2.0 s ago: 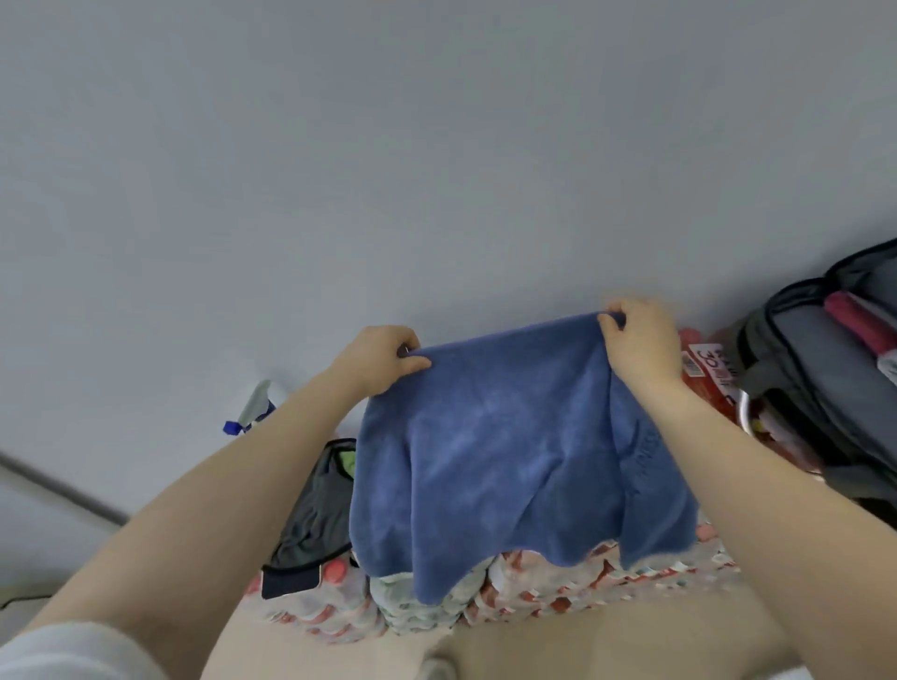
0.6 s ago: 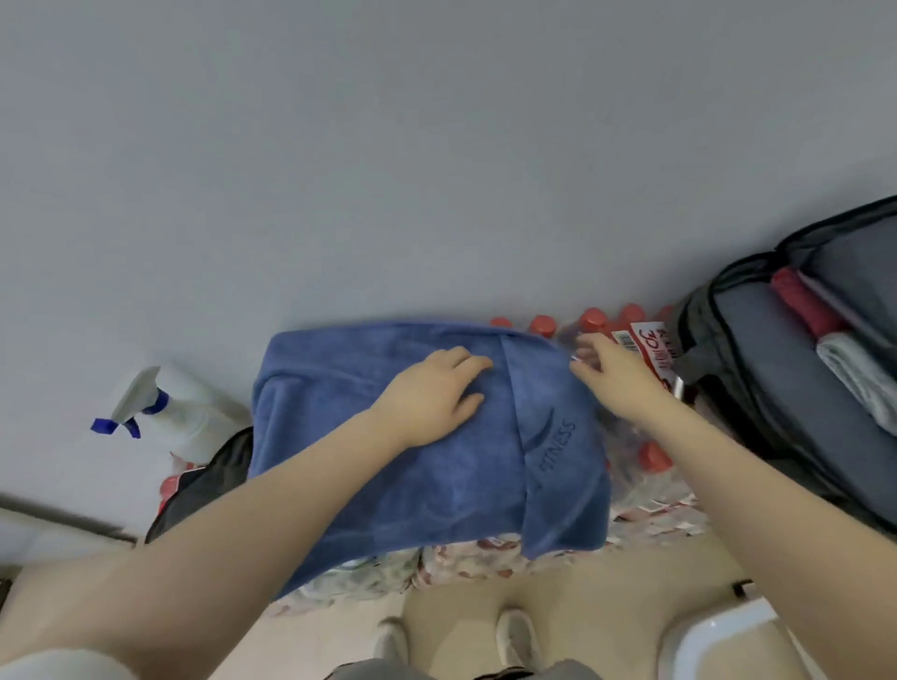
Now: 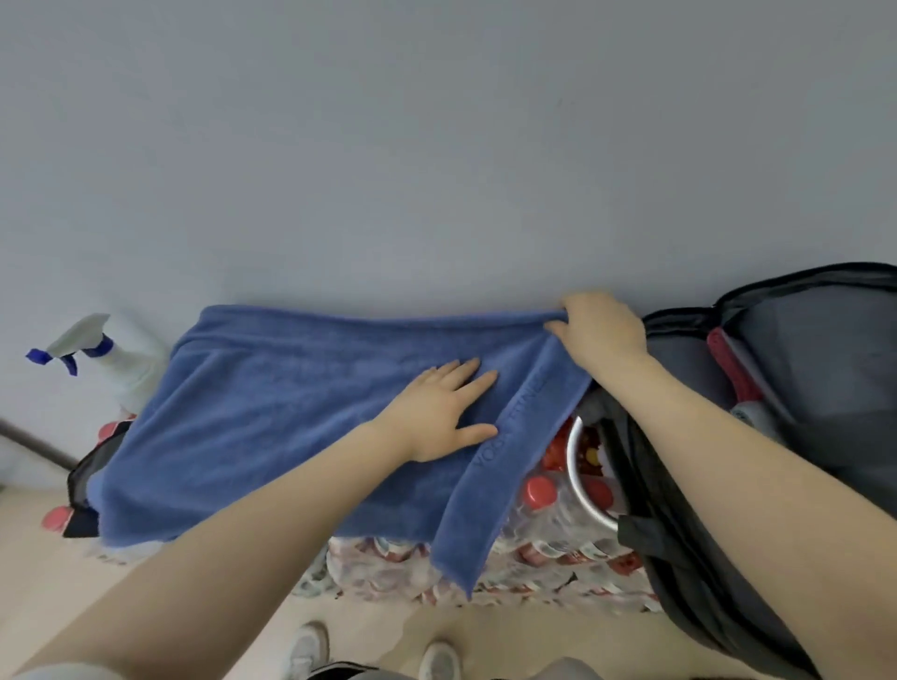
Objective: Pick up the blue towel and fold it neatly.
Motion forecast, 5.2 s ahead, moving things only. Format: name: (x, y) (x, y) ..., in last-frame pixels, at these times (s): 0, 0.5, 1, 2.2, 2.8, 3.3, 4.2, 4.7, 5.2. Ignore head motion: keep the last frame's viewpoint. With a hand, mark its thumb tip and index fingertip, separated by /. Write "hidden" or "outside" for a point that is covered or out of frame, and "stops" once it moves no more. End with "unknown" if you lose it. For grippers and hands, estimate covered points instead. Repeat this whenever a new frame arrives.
blue towel: (343, 414) (331, 442) (273, 442) (195, 432) (196, 435) (166, 441) outside outside (322, 461)
left hand: (494, 424)/(493, 362) (325, 372)/(333, 366) (147, 337)/(169, 326) (137, 288)/(130, 290) (129, 277)/(151, 289) (57, 278)/(35, 284) outside outside (150, 306)/(143, 315)
right hand: (552, 315)/(566, 326) (362, 320)/(365, 311) (225, 326)/(193, 324) (119, 286)/(118, 290) (143, 273)/(161, 289) (153, 298)/(175, 311) outside (556, 644)/(579, 639) (499, 371)/(505, 376)

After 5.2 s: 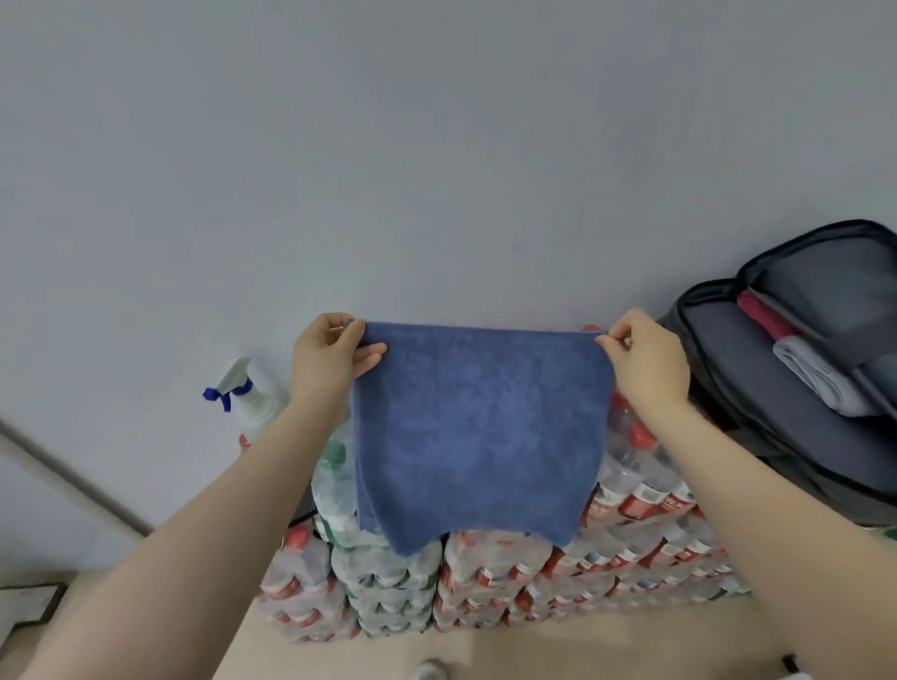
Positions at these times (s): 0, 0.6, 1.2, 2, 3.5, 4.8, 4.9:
blue towel: (481, 428) (478, 410) (473, 403) (477, 402) (523, 381) (500, 418) (498, 430)
left hand: (356, 321)/(359, 325) (380, 299)/(377, 292) (372, 426)/(381, 442) (406, 453)/(400, 456) (373, 348)/(377, 357) (391, 495)/(396, 458) (381, 498)/(396, 475)
right hand: (606, 334)/(611, 337) (552, 309)/(557, 295) (556, 400)/(547, 394) (559, 459)/(556, 423) (677, 343)/(692, 337) (658, 444)/(641, 429) (648, 471)/(639, 443)

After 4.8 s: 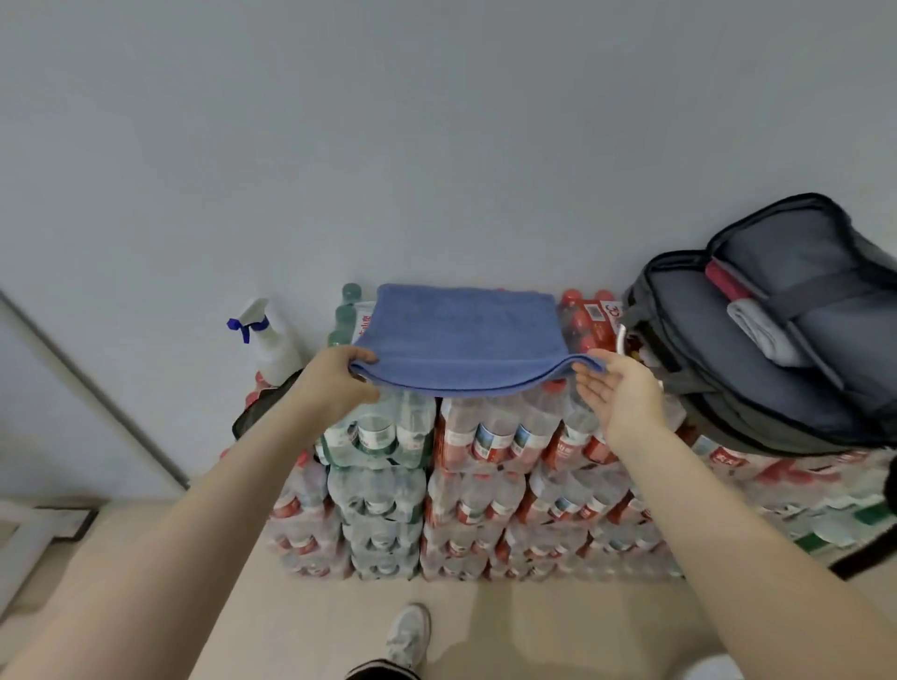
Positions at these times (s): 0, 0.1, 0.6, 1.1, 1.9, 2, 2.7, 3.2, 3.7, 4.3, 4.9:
blue towel: (469, 341) (467, 350) (477, 334) (470, 335) (459, 332) (464, 332) (475, 331) (486, 322) (497, 327) (486, 334) (471, 336)
left hand: (372, 387)/(379, 362) (364, 388)/(379, 375) (372, 312)/(382, 320) (386, 285)/(394, 294) (434, 298)/(444, 294) (446, 300)/(449, 291) (469, 302)/(448, 285) (538, 320)/(525, 297) (498, 315)/(495, 298) (482, 314)/(490, 315) (461, 303)/(436, 305)
right hand: (598, 364)/(585, 351) (587, 386)/(583, 365) (589, 325)/(586, 327) (550, 291)/(548, 296) (464, 288)/(470, 273) (443, 308)/(449, 283) (543, 317)/(562, 311) (572, 304)/(559, 301) (513, 293)/(517, 294) (503, 299)/(500, 281) (483, 317)/(489, 287)

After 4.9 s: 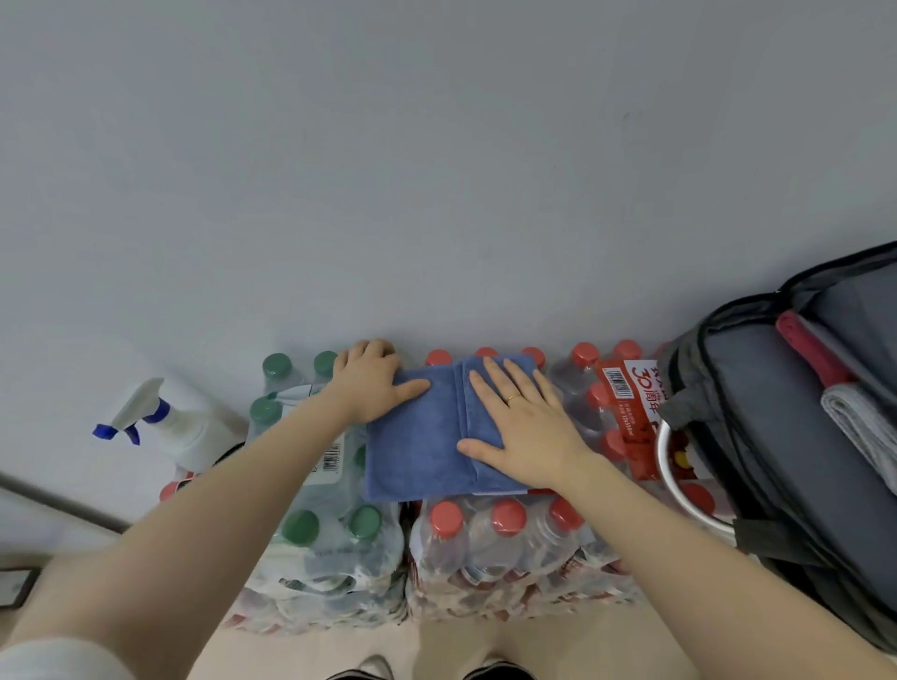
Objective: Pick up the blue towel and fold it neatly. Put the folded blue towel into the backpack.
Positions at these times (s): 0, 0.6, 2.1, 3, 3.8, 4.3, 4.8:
blue towel: (448, 429) (430, 416) (485, 420) (493, 428) (848, 564) (892, 551) outside
gray backpack: (799, 428) (799, 428) (799, 428) (799, 428) (799, 428) outside outside
left hand: (432, 385)/(398, 379) (383, 358)/(393, 363) (508, 491)/(497, 363) (470, 475)/(501, 392) outside outside outside
right hand: (463, 440)/(470, 362) (445, 429)/(461, 360) (493, 475)/(494, 403) (522, 434)/(527, 416) outside outside outside

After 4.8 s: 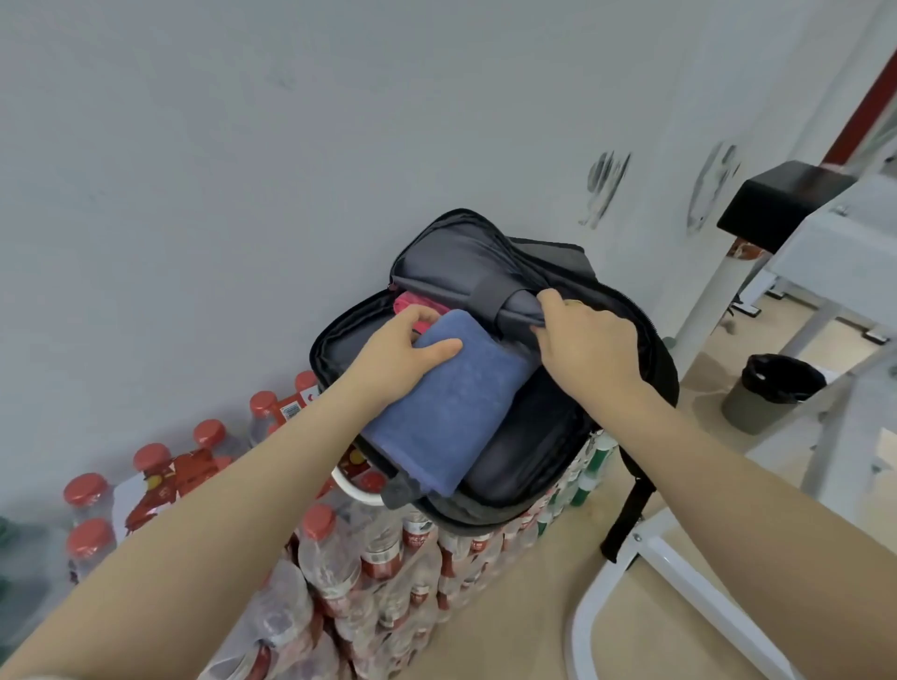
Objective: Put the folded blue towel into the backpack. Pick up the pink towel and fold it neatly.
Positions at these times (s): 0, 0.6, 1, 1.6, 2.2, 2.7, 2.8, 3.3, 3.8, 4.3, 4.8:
blue towel: (448, 404) (447, 396) (445, 354) (415, 344) (407, 331) (405, 343) (405, 343) hidden hidden hidden hidden
gray backpack: (498, 365) (495, 368) (492, 368) (489, 366) (480, 365) (486, 361) (486, 361) hidden hidden hidden hidden
left hand: (461, 340)/(448, 325) (457, 428)/(453, 374) (425, 406)/(450, 362) (417, 384)/(429, 346) (426, 379)/(439, 366) (243, 454)/(255, 432) (164, 535)/(172, 506) unknown
right hand: (546, 326)/(556, 303) (475, 335)/(466, 287) (490, 292)/(468, 243) (475, 344)/(468, 304) (463, 351)/(464, 307) (334, 390)/(320, 355) (245, 467)/(228, 441) unknown

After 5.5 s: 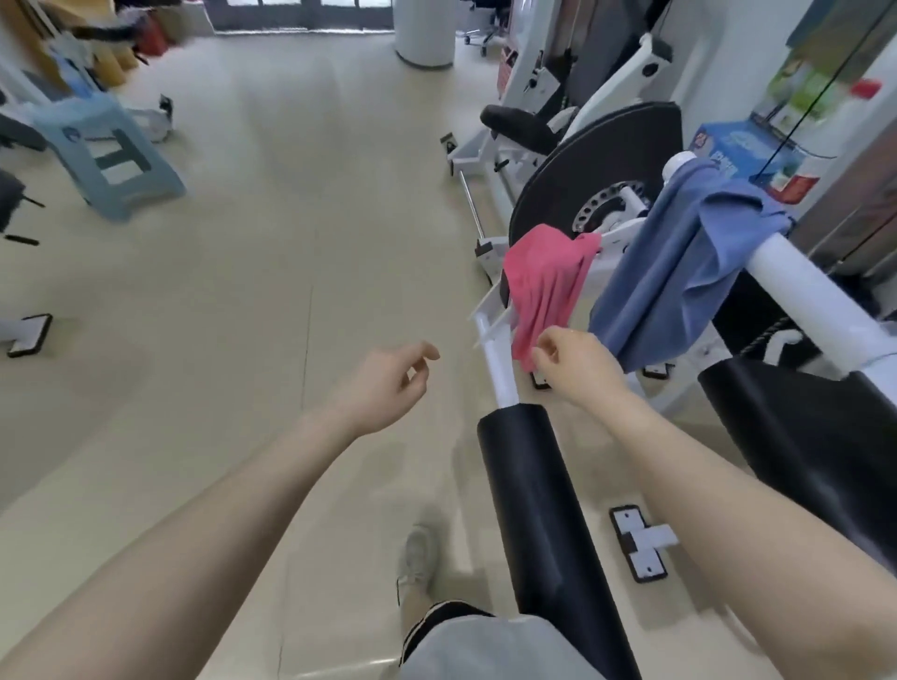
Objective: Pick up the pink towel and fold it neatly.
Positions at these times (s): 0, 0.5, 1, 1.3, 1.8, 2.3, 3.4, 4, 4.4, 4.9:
pink towel: (547, 280) (536, 278) (542, 294) (543, 267) (498, 403) outside hidden hidden hidden hidden
left hand: (420, 367)/(434, 353) (428, 208)/(442, 207) (473, 183)/(487, 189) (508, 197)/(524, 206) (557, 337)/(539, 360) outside unknown
right hand: (538, 348)/(545, 360) (539, 243)/(541, 241) (562, 253)/(568, 259) (545, 242)/(538, 239) (527, 342)/(529, 341) outside unknown

